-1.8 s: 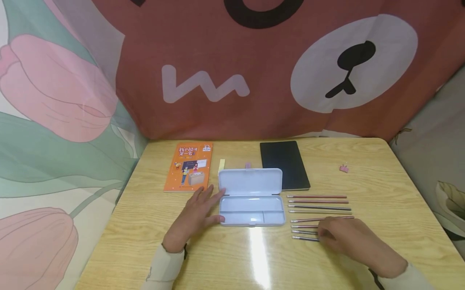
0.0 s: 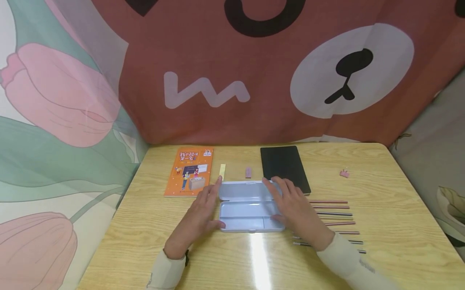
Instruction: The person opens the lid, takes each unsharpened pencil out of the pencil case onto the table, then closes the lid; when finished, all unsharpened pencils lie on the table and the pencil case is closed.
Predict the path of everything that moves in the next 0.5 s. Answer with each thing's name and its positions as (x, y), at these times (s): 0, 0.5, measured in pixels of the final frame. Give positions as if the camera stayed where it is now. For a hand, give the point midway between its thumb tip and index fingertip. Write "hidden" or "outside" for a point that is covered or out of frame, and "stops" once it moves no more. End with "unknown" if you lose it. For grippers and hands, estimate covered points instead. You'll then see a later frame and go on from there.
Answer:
left hand: (225, 202) (235, 207)
right hand: (270, 200) (259, 212)

